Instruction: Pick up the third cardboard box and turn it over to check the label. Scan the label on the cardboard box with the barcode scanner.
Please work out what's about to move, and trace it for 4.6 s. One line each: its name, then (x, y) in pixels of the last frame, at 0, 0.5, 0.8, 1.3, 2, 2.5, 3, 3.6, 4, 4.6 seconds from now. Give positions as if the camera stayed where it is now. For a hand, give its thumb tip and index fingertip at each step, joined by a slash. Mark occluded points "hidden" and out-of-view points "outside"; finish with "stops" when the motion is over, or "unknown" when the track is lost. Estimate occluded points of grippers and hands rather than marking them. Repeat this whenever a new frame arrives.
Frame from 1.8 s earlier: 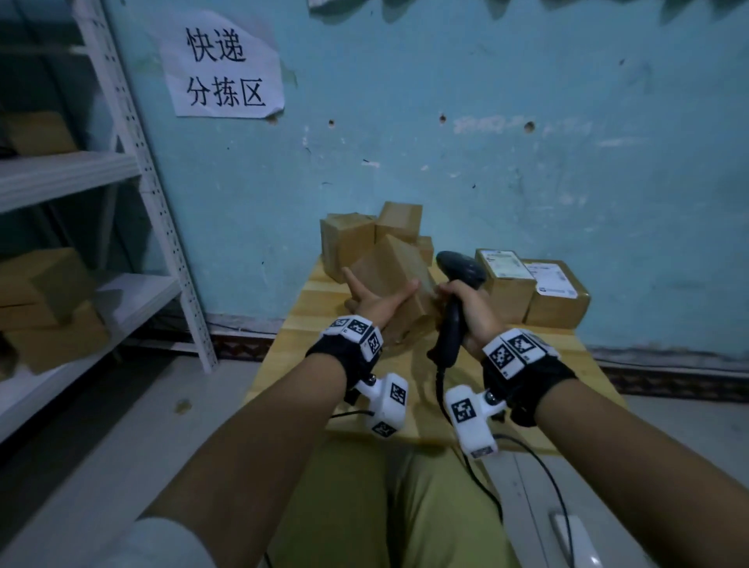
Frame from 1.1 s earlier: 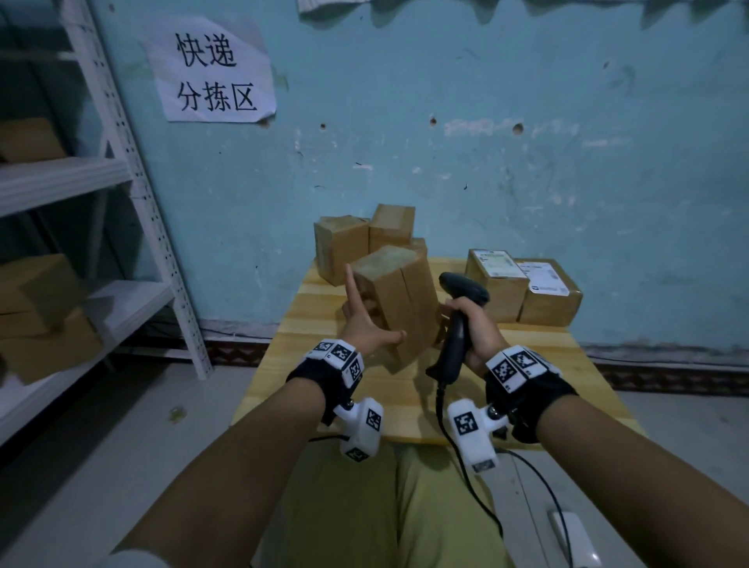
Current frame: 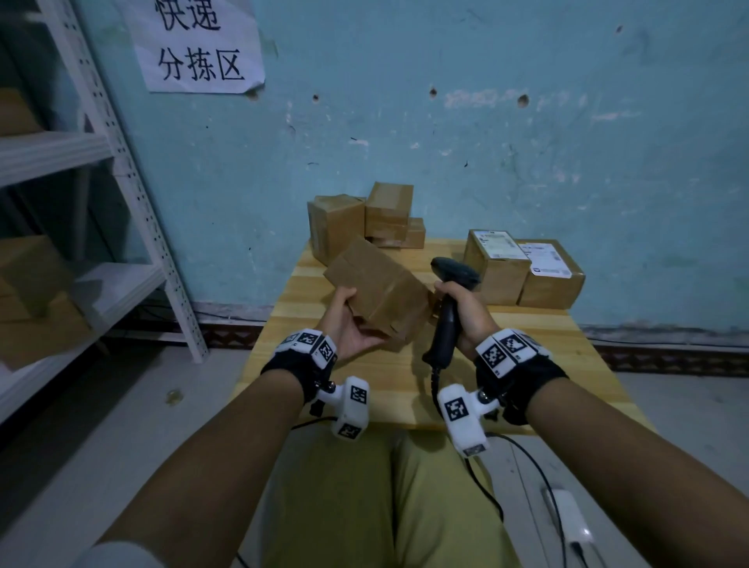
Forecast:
black handheld barcode scanner: (449, 303) (449, 306) (445, 303) (442, 306) (437, 302) (423, 310) (416, 324) (409, 336) (412, 334) (431, 315)
left hand: (359, 289)/(373, 296) (363, 297)/(356, 276) (377, 297)/(359, 279) (398, 322)/(359, 280) (387, 319)/(354, 290) (385, 322)/(351, 290) (382, 319)/(349, 288) (378, 321)/(350, 291) (381, 319)/(352, 286) (384, 321)/(352, 286)
right hand: (433, 285)/(429, 288) (429, 286)/(430, 286) (419, 289)/(420, 284) (424, 293)/(426, 287) (427, 289)/(426, 288) (402, 311)/(402, 316) (392, 325)/(393, 337) (385, 335)/(394, 352) (387, 333)/(391, 346) (408, 317)/(406, 306)

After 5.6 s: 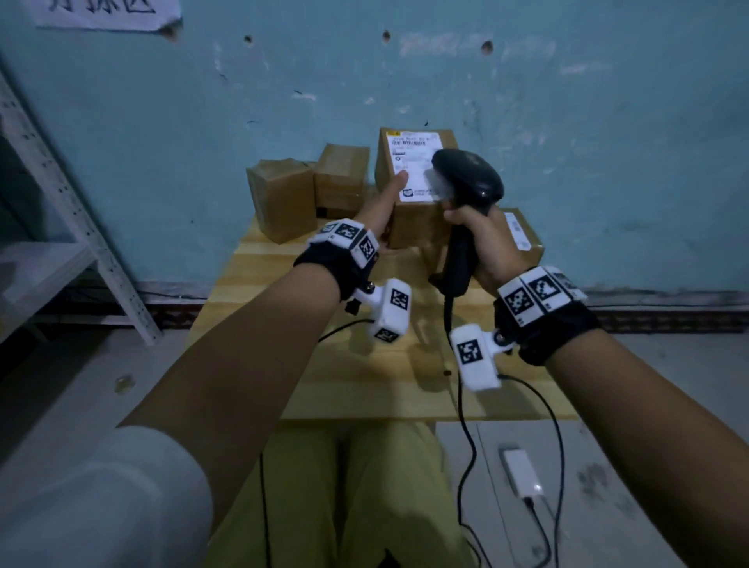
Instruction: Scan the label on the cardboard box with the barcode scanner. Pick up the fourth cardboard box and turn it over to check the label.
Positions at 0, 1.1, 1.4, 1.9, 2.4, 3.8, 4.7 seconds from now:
black handheld barcode scanner: (465, 208) (564, 201) (562, 210) (555, 214) (555, 212) (404, 184) (315, 186)
cardboard box with white label: (415, 185) (513, 197) (512, 204) (507, 204) (515, 204) stops
left hand: (411, 174)/(415, 200) (524, 186)/(497, 207) (522, 193)/(496, 211) (518, 194)/(491, 214) (457, 207)/(432, 193) (302, 190)/(290, 186) (278, 204)/(228, 174)
right hand: (436, 216)/(441, 204) (545, 203)/(544, 193) (543, 212)/(542, 204) (535, 214)/(534, 206) (537, 215)/(537, 208) (382, 178)/(385, 182) (297, 183)/(299, 186)

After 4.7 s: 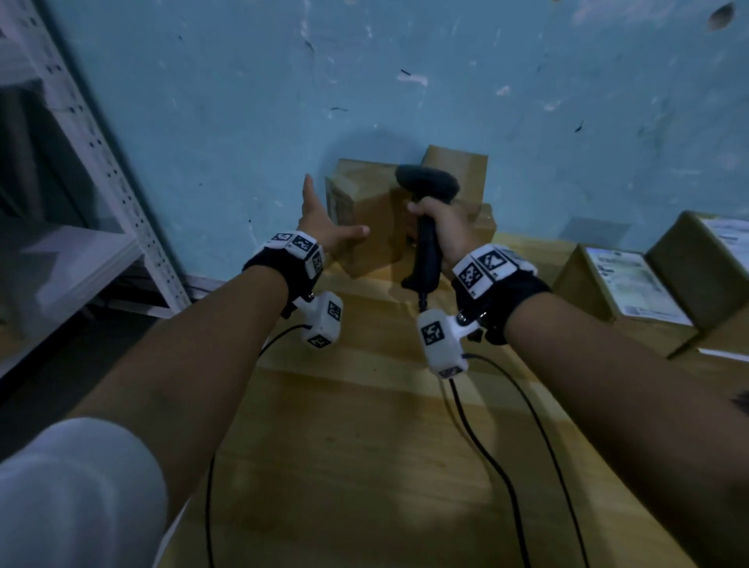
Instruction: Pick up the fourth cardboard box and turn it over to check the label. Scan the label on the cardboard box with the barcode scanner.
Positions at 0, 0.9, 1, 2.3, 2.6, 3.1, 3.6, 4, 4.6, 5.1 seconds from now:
black handheld barcode scanner: (427, 220) (462, 264) (473, 283) (559, 400) (555, 402) (544, 433) (539, 431) (551, 437) (537, 472) (582, 524)
cardboard box with white label: (367, 220) (358, 251) (364, 267) (428, 342) (432, 351) (423, 353) (419, 349) (439, 345) (432, 346) (433, 346)
left hand: (364, 232)/(302, 182) (312, 218)/(337, 243) (314, 232)/(337, 261) (442, 346)/(400, 308) (423, 344)/(393, 322) (448, 376)/(334, 313) (423, 395)/(363, 336) (441, 411)/(373, 323) stops
right hand: (402, 213)/(403, 217) (431, 250)/(412, 253) (439, 266)/(427, 269) (516, 371)/(502, 369) (514, 386)/(485, 365) (506, 408)/(491, 403) (506, 402)/(501, 409) (521, 412)/(510, 404) (494, 467)/(490, 460) (522, 512)/(525, 495)

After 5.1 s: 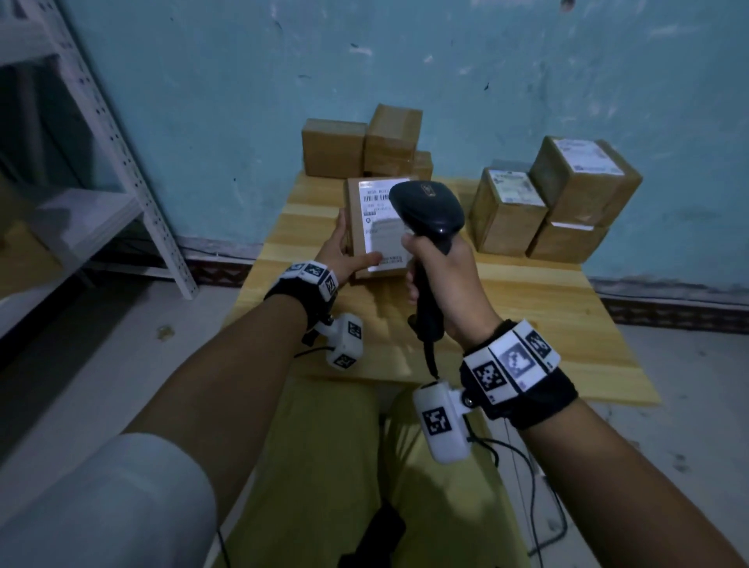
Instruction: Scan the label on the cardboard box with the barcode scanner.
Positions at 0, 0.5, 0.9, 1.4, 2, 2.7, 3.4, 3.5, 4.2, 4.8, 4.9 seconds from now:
black handheld barcode scanner: (429, 242) (427, 253) (420, 260) (417, 260) (422, 263) (441, 256) (570, 138) (569, 148) (632, 152) (634, 176) (635, 176)
cardboard box with white label: (378, 226) (380, 224) (379, 225) (380, 222) (382, 224) (386, 219) (509, 140) (513, 151) (526, 156) (532, 155) (533, 155)
left hand: (378, 257)/(337, 212) (380, 257)/(337, 211) (377, 260)/(336, 214) (383, 259)/(337, 211) (379, 258)/(335, 212) (384, 245)/(344, 210) (497, 125)/(503, 142) (499, 134)/(503, 148) (506, 140)/(511, 155) (518, 140)/(517, 154) (519, 140)/(518, 153)
right hand: (402, 239)/(406, 238) (397, 264)/(412, 228) (399, 262)/(405, 258) (395, 262)/(400, 261) (396, 278)/(408, 273) (420, 256)/(423, 249) (540, 138)/(550, 138) (540, 149)/(549, 147) (610, 141)/(605, 155) (614, 171)/(612, 171) (615, 172)/(614, 169)

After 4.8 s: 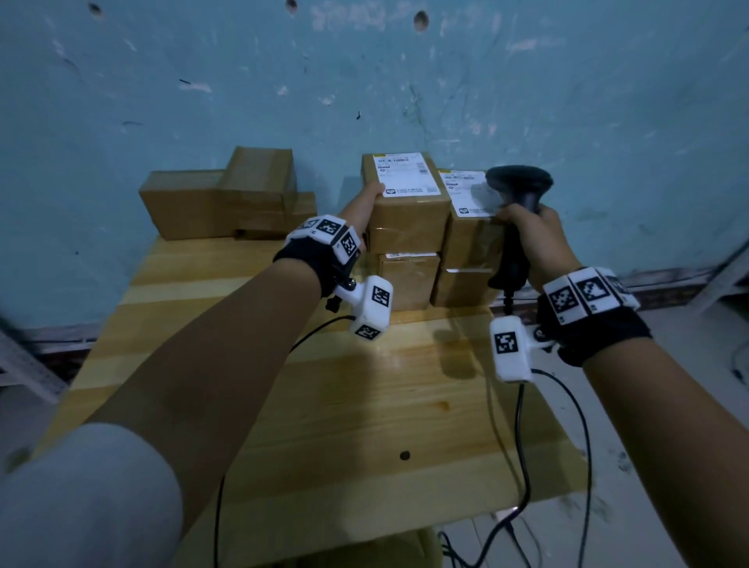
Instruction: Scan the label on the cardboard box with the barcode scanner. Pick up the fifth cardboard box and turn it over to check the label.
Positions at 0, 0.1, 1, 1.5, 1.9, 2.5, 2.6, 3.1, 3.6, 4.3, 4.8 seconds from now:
black handheld barcode scanner: (517, 217) (518, 216) (519, 218) (531, 216) (563, 246) (546, 268) (546, 267) (581, 267) (411, 281) (298, 192) (288, 195)
left hand: (386, 186)/(393, 197) (388, 185)/(394, 196) (403, 186)/(397, 205) (387, 173)/(399, 202) (347, 204)/(352, 235) (375, 190)/(390, 223) (374, 190)/(388, 221) (322, 202)/(330, 224) (249, 248)/(261, 248) (197, 181)/(202, 190) (203, 185)/(214, 189)
right hand: (496, 213)/(494, 212) (497, 213)/(496, 209) (493, 212)/(494, 210) (510, 212)/(510, 206) (552, 235)/(548, 237) (539, 248)/(527, 251) (533, 246)/(524, 248) (567, 253)/(564, 257) (386, 282)/(388, 289) (284, 184)/(281, 187) (265, 193)/(273, 187)

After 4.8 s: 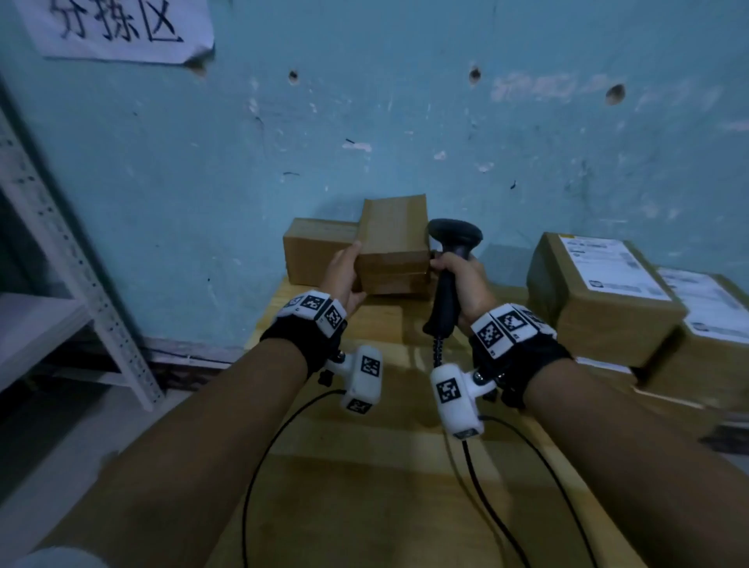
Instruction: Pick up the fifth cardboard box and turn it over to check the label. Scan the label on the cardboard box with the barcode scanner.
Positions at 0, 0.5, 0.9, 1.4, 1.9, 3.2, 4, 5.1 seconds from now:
black handheld barcode scanner: (449, 269) (502, 395) (523, 511) (471, 507) (472, 515) outside outside outside
slim cardboard box with white label: (393, 239) (401, 317) (388, 381) (381, 429) (391, 421) (381, 395) stops
left hand: (359, 246)/(363, 248) (367, 352)/(338, 318) (370, 478)/(266, 395) outside/(296, 430) (374, 504)/(327, 447) (389, 529)/(329, 442) (381, 537)/(329, 449) (372, 548)/(325, 448)
right hand: (425, 264)/(433, 258) (466, 386)/(470, 378) (481, 482)/(503, 495) (425, 516)/(422, 456) (433, 504)/(436, 490) outside outside outside

